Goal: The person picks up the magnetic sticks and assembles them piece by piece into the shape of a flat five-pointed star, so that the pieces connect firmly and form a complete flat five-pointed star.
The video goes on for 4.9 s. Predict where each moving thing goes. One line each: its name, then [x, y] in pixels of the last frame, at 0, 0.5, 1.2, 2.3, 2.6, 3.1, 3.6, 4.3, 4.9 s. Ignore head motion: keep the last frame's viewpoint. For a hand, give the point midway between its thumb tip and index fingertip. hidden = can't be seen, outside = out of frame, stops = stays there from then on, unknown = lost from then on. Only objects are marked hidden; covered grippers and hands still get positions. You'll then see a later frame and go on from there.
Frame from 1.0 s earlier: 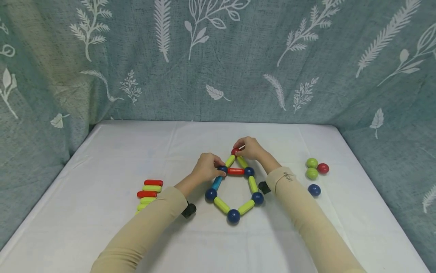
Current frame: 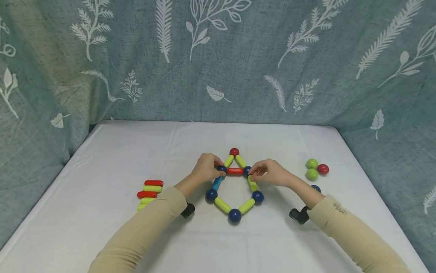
pentagon frame of magnetic sticks and balls: [234, 190] [234, 188] [238, 187] [236, 179] stops
red magnetic ball: [234, 152] [231, 151] [210, 160] [198, 165] stops
red magnetic stick: [154, 183] [154, 183] [154, 183] [154, 183] [154, 183] [154, 183] [156, 183] [174, 160] [220, 145]
left hand: [216, 169] [215, 168] [206, 182] [206, 185] [203, 185] [158, 176] [146, 181] [165, 160] [208, 148]
right hand: [241, 176] [244, 191] [246, 178] [240, 161] stops

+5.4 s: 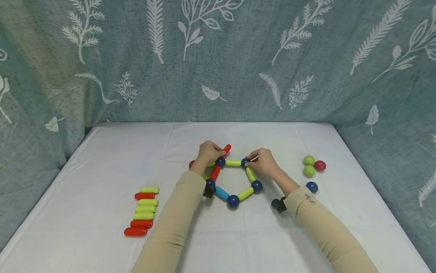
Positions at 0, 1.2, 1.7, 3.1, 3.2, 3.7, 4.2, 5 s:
red magnetic ball: [191, 165] hidden [193, 167] [191, 186] [192, 192] [203, 210] stops
red magnetic stick: [226, 150] [227, 152] [227, 152] [214, 157] [211, 159] [204, 168] stops
left hand: [215, 152] [210, 160] [192, 163] [189, 184] [190, 188] [199, 203] [199, 205] [145, 186]
right hand: [237, 161] [237, 161] [237, 161] [248, 168] [247, 165] [240, 157] stops

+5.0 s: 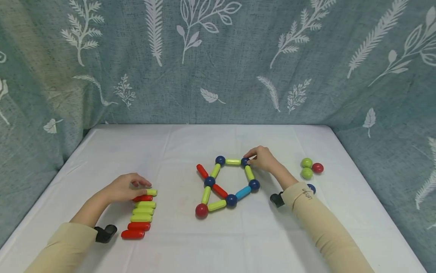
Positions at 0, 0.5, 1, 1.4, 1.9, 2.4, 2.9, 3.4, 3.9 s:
lime green magnetic stick: [150, 193] [149, 192] [174, 167] [202, 157] [208, 161] stops
left hand: [143, 189] [140, 190] [166, 166] [191, 157] [197, 159] [197, 159] [197, 157] [199, 188] [198, 207]

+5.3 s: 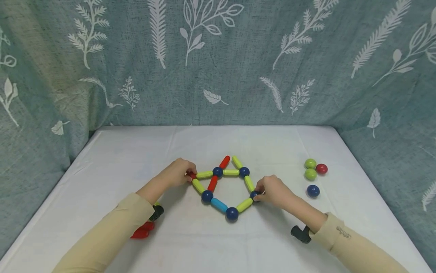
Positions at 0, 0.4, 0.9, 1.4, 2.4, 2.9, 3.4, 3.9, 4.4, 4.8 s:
dark blue magnetic ball: [313, 191] [313, 191] [313, 191] [312, 191] [284, 177] [246, 155] [233, 151] stops
right hand: [245, 194] [245, 195] [274, 184] [302, 183] [273, 173] [237, 154] [224, 149] [223, 153] [227, 154] [236, 167]

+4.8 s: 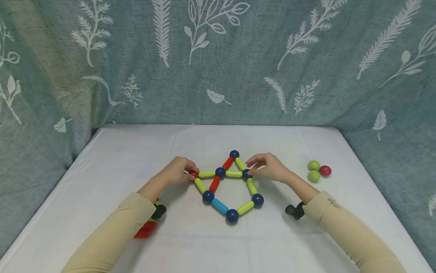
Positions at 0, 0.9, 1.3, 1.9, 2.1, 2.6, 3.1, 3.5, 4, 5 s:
pentagon frame of magnetic sticks and balls: [233, 192] [233, 191] [236, 187] [236, 182] stops
red magnetic ball: [194, 176] [194, 175] [193, 185] [203, 212] [206, 215] stops
red magnetic stick: [228, 163] [228, 163] [221, 163] [206, 174] [204, 177] stops
lime green magnetic stick: [240, 164] [240, 164] [233, 160] [213, 164] [209, 166] stops
dark blue magnetic ball: [234, 155] [234, 155] [223, 153] [200, 165] [196, 168] stops
red magnetic stick: hidden hidden hidden [149, 198] [149, 198] [149, 198] [149, 198] [150, 197] [152, 195] [222, 151]
left hand: [188, 175] [188, 175] [189, 186] [198, 211] [201, 215] [198, 214] [148, 195] [143, 196] [144, 193] [211, 151]
right hand: [238, 168] [248, 195] [252, 184] [244, 165] [240, 163] stops

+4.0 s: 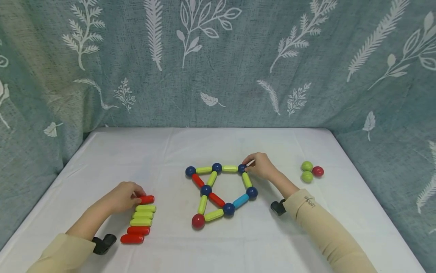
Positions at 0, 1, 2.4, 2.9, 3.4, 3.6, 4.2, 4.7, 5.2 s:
red magnetic ball: [198, 221] [198, 221] [198, 221] [198, 221] [198, 221] [198, 221] [208, 227] [244, 229] [258, 220]
red magnetic stick: [198, 180] [198, 180] [198, 180] [198, 180] [198, 180] [198, 180] [198, 187] [208, 205] [216, 210]
lime green magnetic stick: [204, 170] [204, 170] [204, 170] [204, 170] [204, 170] [204, 170] [202, 175] [201, 192] [205, 199]
dark blue magnetic ball: [191, 171] [191, 171] hidden [190, 174] [190, 174] [190, 173] [188, 180] [192, 207] [201, 217]
red magnetic stick: [146, 199] [216, 154] [225, 160] [225, 160] [225, 160] [225, 160] [220, 160] [206, 169] [201, 176]
left hand: [138, 198] [206, 154] [206, 163] [188, 169] [188, 169] [187, 169] [185, 176] [188, 202] [196, 212]
right hand: [235, 166] [235, 166] [235, 166] [235, 167] [239, 175] [242, 185] [243, 184] [240, 169] [235, 164]

